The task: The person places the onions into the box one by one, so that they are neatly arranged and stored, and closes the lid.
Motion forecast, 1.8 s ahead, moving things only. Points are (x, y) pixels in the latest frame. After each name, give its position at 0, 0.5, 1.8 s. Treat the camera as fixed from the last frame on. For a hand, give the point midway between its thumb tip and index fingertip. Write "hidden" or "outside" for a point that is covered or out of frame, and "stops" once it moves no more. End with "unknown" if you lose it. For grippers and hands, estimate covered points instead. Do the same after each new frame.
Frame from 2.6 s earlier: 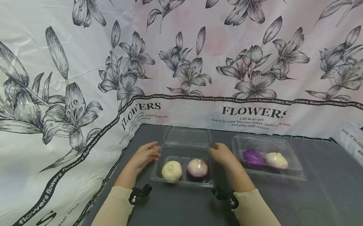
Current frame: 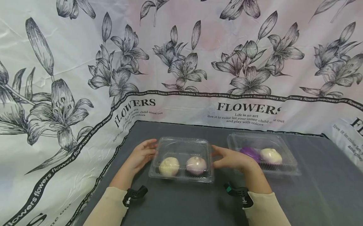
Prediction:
clear plastic clamshell box with two pale onions: (183, 160) (181, 155) (179, 142)
left hand: (159, 144) (158, 148) (157, 155)
right hand: (213, 154) (212, 154) (208, 159)

